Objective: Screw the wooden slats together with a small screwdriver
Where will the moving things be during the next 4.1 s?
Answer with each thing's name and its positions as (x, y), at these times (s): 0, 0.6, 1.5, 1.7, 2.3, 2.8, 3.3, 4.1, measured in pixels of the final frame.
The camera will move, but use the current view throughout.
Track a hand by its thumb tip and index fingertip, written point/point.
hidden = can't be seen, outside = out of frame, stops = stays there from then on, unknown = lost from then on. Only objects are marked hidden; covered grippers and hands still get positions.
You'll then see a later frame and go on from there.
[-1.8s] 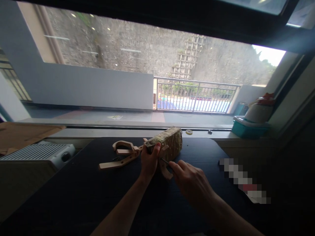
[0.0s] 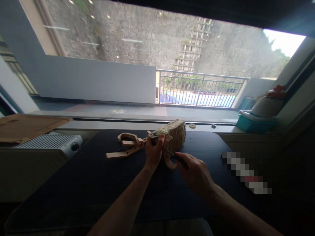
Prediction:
small black-handled screwdriver: (178, 159) (171, 154) (173, 155) (178, 155) (178, 155) (169, 152) stops
left hand: (162, 135)/(160, 135) (161, 135)/(158, 135) (161, 135)/(159, 135) (161, 135)/(159, 135) (160, 135)/(158, 135) stops
right hand: (179, 162)/(174, 153) (182, 163)/(173, 155) (176, 160)/(172, 155) (178, 155)/(175, 154) (175, 156)/(173, 152) (177, 158)/(168, 156) (180, 158)/(170, 153) (175, 158)/(170, 160)

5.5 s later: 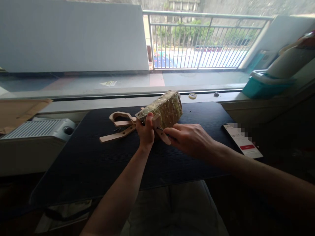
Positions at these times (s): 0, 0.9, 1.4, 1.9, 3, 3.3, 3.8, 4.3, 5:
tape-wrapped brown block with attached curved wooden slat: (162, 111) (163, 111) (163, 109) (161, 110) (161, 111) (160, 110) (170, 117) (171, 113) (161, 113)
small black-handled screwdriver: (165, 132) (166, 131) (171, 132) (169, 131) (166, 131) (169, 128) (182, 133) (187, 131) (187, 130)
left hand: (149, 113)/(148, 113) (151, 114)/(151, 114) (149, 113)/(148, 112) (146, 113)/(147, 114) (149, 113)/(147, 110) (146, 112)/(145, 111) (144, 113)/(156, 115) (154, 115)/(160, 113) (157, 113)/(154, 113)
right hand: (170, 136)/(167, 135) (173, 135)/(171, 137) (173, 137)/(167, 129) (168, 134)/(165, 129) (175, 135)/(167, 135) (167, 131)/(164, 128) (181, 138)/(181, 131) (178, 134)/(179, 129) (185, 132)/(181, 129)

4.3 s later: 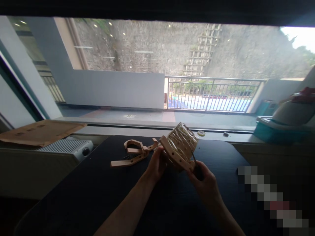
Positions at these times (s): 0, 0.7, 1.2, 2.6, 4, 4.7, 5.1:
tape-wrapped brown block with attached curved wooden slat: (181, 146) (172, 145) (176, 145) (175, 144) (173, 152) (173, 148) (177, 145)
small black-handled screwdriver: (196, 167) (197, 167) (208, 161) (206, 155) (206, 170) (185, 173) (191, 168)
left hand: (166, 146)/(171, 145) (168, 144)/(165, 145) (173, 147)/(166, 145) (172, 148)/(165, 145) (166, 143)/(168, 146) (168, 144)/(165, 145) (176, 154)/(171, 145)
right hand: (187, 170)/(189, 164) (195, 169)/(191, 165) (208, 152)/(203, 160) (207, 149)/(203, 156) (206, 175)/(205, 169) (191, 178)/(181, 175) (197, 176)/(188, 175)

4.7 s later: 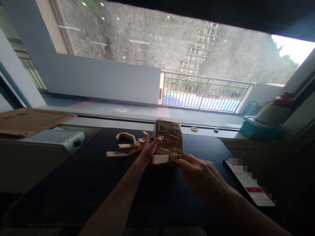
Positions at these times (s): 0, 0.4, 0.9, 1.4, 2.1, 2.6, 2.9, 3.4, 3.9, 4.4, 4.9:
tape-wrapped brown block with attached curved wooden slat: (168, 141) (173, 138) (173, 136) (173, 135) (172, 135) (172, 136) (172, 135) (171, 135) (166, 136) (176, 143) (175, 144)
small black-handled screwdriver: (179, 163) (185, 159) (186, 162) (191, 165) (189, 162) (187, 161) (190, 163) (184, 160) (195, 155) (201, 160) (199, 161)
left hand: (164, 137)/(161, 138) (172, 146)/(167, 138) (176, 147)/(166, 140) (175, 149)/(166, 142) (174, 148)/(166, 141) (173, 146)/(166, 140) (174, 147)/(166, 140) (172, 145)/(164, 140) (160, 137)/(163, 136) (171, 143)/(173, 143) (172, 144)/(172, 144)
right hand: (185, 167)/(176, 165) (190, 165)/(182, 165) (192, 167)/(187, 168) (188, 165)/(185, 163) (188, 164)/(184, 160) (196, 165)/(184, 161) (188, 165)/(183, 163) (188, 165)/(182, 162) (194, 157)/(191, 158) (198, 163)/(198, 152) (193, 163)/(193, 155)

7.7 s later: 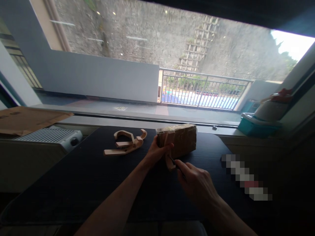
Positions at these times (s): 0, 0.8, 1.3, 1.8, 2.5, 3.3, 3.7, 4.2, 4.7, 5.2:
small black-handled screwdriver: (176, 165) (175, 164) (177, 164) (174, 162) (170, 159) (171, 160) (178, 160) (176, 161) (174, 158) (176, 161)
right hand: (180, 170)/(174, 162) (178, 168)/(173, 162) (176, 165)/(173, 159) (180, 169)/(172, 163) (179, 166)/(172, 161) (176, 167)/(169, 161) (181, 164)/(180, 163) (181, 165)/(176, 161) (182, 165)/(175, 159) (178, 163)/(173, 157)

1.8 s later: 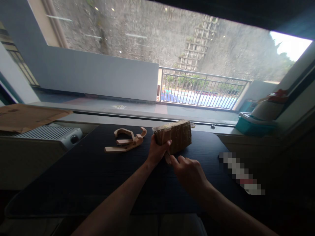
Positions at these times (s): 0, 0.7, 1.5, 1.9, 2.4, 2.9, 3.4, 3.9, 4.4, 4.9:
right hand: (179, 165)/(171, 160) (178, 162)/(171, 158) (175, 163)/(169, 158) (180, 161)/(179, 160) (181, 162)/(176, 157) (181, 161)/(174, 155) (177, 159)/(172, 154) (180, 166)/(172, 160) (175, 162)/(173, 154) (175, 156)/(173, 153)

